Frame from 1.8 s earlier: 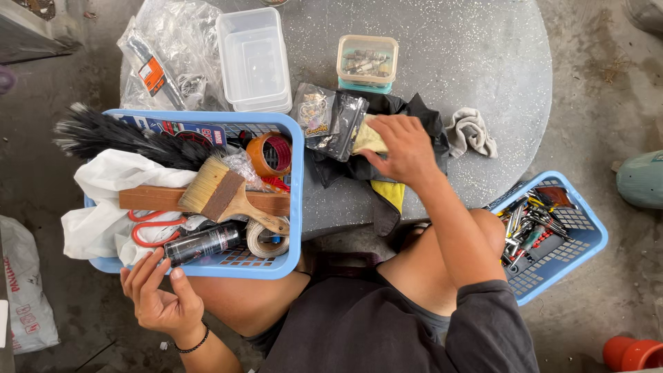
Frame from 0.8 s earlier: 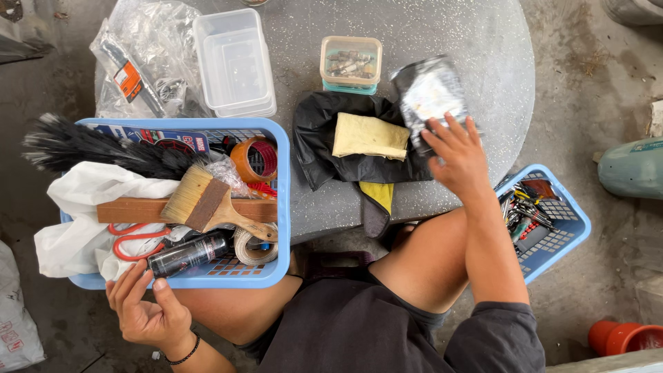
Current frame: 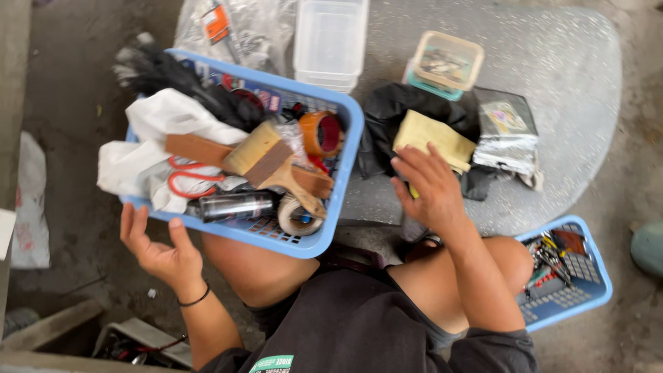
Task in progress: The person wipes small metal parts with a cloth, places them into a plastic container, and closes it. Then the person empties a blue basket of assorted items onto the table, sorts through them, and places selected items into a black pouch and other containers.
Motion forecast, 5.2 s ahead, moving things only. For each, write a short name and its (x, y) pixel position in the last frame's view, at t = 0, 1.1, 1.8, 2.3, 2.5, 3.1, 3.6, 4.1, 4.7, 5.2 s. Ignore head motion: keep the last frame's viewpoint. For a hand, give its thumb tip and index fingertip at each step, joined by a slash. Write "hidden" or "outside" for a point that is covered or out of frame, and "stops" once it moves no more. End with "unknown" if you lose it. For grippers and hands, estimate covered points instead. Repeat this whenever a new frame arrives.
wide wooden paintbrush: (271, 164) (428, 171) (421, 182) (419, 175) stops
brown wooden block: (228, 159) (252, 171) (248, 187) (354, 215) (388, 182) (575, 285) (604, 226) hidden hidden hidden
metal try square: hidden hidden (224, 157) (224, 157) (224, 157) (224, 157) (224, 157) (224, 157) (224, 157) (273, 158)
left hand: (175, 218)/(143, 208) (228, 209)/(220, 197) (257, 208)/(260, 175) (370, 238)/(396, 217) (385, 243)/(403, 224) (264, 208)/(257, 190) (249, 187)/(241, 173) (222, 211)/(213, 198) (269, 207)/(269, 180) (218, 206)/(201, 178)
right hand: (396, 179)/(396, 162) (419, 205)/(414, 195) (417, 222)/(441, 201) (409, 272)/(428, 241) (418, 260)/(440, 236) (563, 312)/(548, 306) (634, 231)/(619, 243) outside (333, 215)/(329, 203) (302, 184)/(299, 157)

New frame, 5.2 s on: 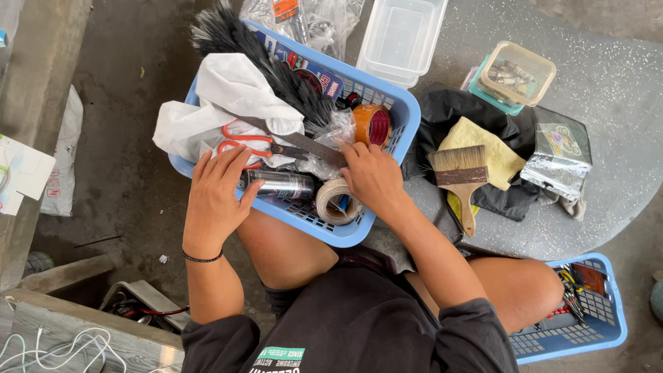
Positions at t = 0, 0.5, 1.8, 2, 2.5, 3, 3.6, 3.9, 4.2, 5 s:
metal try square: (306, 143) (313, 136) (643, 202) (615, 184) (600, 158) (590, 180) stops
black spray bottle: (280, 184) (280, 184) (280, 184) (284, 188) (288, 186) (279, 197) (342, 209) (346, 207) (494, 185) (372, 238)
left hand: (259, 182)/(248, 151) (262, 187)/(246, 156) (283, 204)/(282, 157) (282, 204)/(281, 156) (286, 204)/(278, 168) (277, 221)/(250, 184) (328, 228)/(316, 186) (313, 223)/(313, 192) (254, 192)/(245, 174) (329, 258)/(325, 209)
right hand: (342, 172)/(344, 144) (338, 163)/(344, 152) (651, 242)/(654, 238) (619, 221)/(629, 221) (604, 208)/(611, 208) (451, 218)/(457, 204) (402, 214)/(412, 185) (416, 209)/(420, 192) (565, 225)/(573, 213) (389, 289)/(399, 268)

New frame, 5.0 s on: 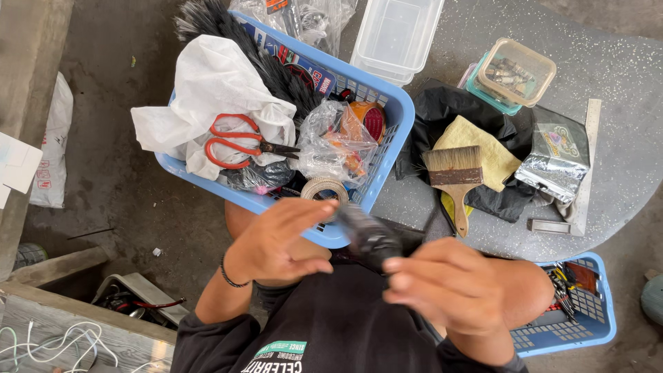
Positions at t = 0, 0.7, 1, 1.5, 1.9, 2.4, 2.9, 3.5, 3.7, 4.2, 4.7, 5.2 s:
black spray bottle: (368, 236) (170, 216) (215, 226) (212, 225) (232, 222) stops
red-handled scissors: (249, 144) (249, 144) (249, 144) (243, 141) (246, 142) (299, 196) (388, 238) (415, 226) (547, 238) (630, 192) stops
white cloth: (212, 98) (212, 98) (212, 98) (212, 98) (212, 98) (212, 98) (212, 98) (212, 98) (212, 98) (212, 98) (212, 98) (250, 98)
left hand: (324, 254)/(321, 206) (185, 211)/(160, 208) (230, 211)/(206, 208) (235, 210)/(187, 210) unknown
right hand: (383, 288)/(393, 267) (379, 217)/(376, 199) (381, 219)/(377, 203) (281, 168)/(280, 154) (276, 164)/(281, 149) (328, 216)/(333, 213) (421, 282)/(431, 245) (414, 247)/(415, 224) (540, 242)/(551, 231) (621, 207)/(643, 205) (656, 193)/outside (519, 173)/(520, 170)

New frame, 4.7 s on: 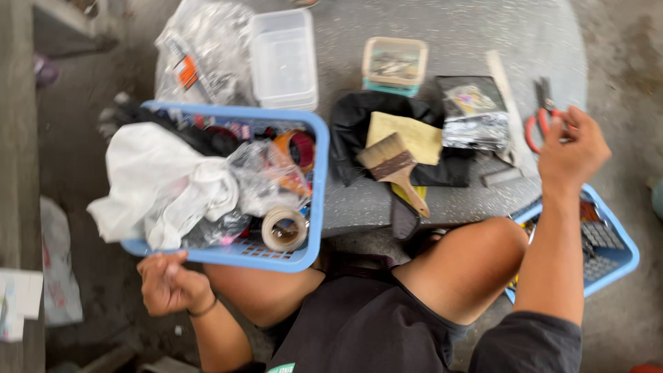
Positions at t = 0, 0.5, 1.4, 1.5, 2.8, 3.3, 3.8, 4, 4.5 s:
white cloth: (161, 186) (179, 184) (412, 140) (401, 144) (387, 179) (384, 181) (369, 172) stops
clear plastic bag of pink and black items: (243, 197) (243, 197) (243, 197) (243, 197) (243, 197) (213, 203) (203, 201) (196, 190) (93, 228)
left hand: (172, 258)/(161, 252) (161, 213)/(144, 202) (288, 216)/(272, 191) (298, 217)/(278, 183) (341, 258)/(341, 227) (229, 241)/(194, 191) (213, 224)/(209, 221) (168, 215)/(165, 214) (76, 258)/(78, 236)
right hand: (561, 126)/(564, 117) (415, 163)/(414, 160) (467, 144)/(462, 127) (457, 148)/(451, 133) (424, 183)/(431, 177) (425, 183)/(418, 172) (412, 181)/(404, 175) (407, 181)/(399, 177) (406, 178)/(398, 177)

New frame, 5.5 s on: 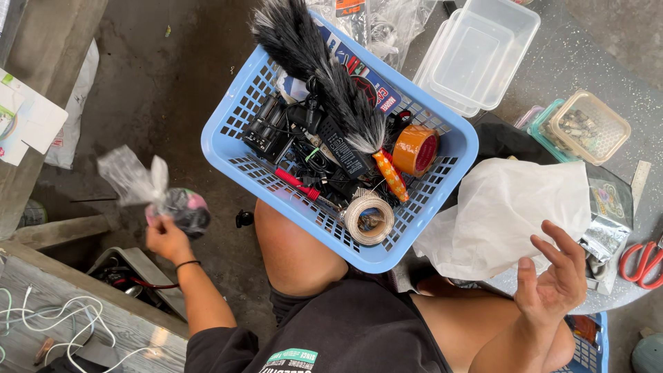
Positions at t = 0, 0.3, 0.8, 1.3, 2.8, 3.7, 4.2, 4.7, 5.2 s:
white cloth: (508, 216) (508, 216) (539, 226) (321, 176) (290, 94) (164, 184) (212, 206) (234, 222) (234, 222)
clear plastic bag of pink and black items: (168, 202) (214, 238) (217, 233) stops
black feather duster with orange handle: (331, 88) (331, 88) (331, 88) (331, 88) (204, 134) (107, 178) (204, 190) (226, 206) hidden
left hand: (160, 207)/(159, 209) (210, 226)/(206, 227) (177, 205)/(153, 196) (280, 185)/(259, 167) (276, 157)/(256, 135) (144, 190)/(125, 194) (226, 209)/(191, 210) (231, 199)/(182, 202) (348, 187)/(360, 145)
right hand: (526, 256)/(533, 243) (518, 268)/(531, 247) (557, 259)/(569, 262) (402, 279)/(395, 274) (311, 202)/(304, 154) (428, 199)/(427, 192) (479, 219)/(481, 215) (467, 236)/(467, 229) (542, 266)/(550, 259)

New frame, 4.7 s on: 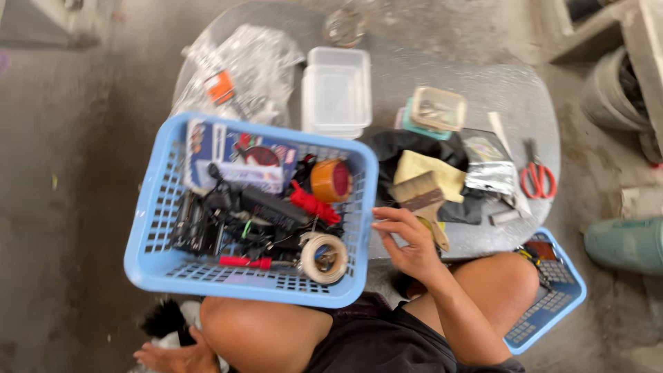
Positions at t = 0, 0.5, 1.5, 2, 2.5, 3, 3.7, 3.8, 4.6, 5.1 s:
wide wooden paintbrush: (423, 200) (423, 200) (423, 200) (407, 182) (399, 200) (398, 187) stops
black fabric pouch: (414, 161) (414, 161) (414, 161) (414, 161) (420, 175) (429, 200) (395, 246) (396, 260) (411, 269) (411, 270)
left hand: (170, 311)/(114, 343) (270, 239)/(260, 199) (299, 261)/(285, 224) (362, 293)/(358, 272) (426, 261)/(412, 227) (425, 236)/(404, 202) (403, 273)/(390, 253) (403, 282)/(390, 256) (427, 281)/(428, 270) (422, 277)/(421, 272)
right hand: (383, 231)/(377, 224) (444, 224)/(443, 216) (474, 242)/(480, 230) (420, 226)/(428, 212) (446, 212)/(459, 190) (506, 203)/(499, 198) (472, 262)/(468, 248) (467, 274)/(460, 263) (465, 277)/(459, 264) (489, 273)/(511, 262)

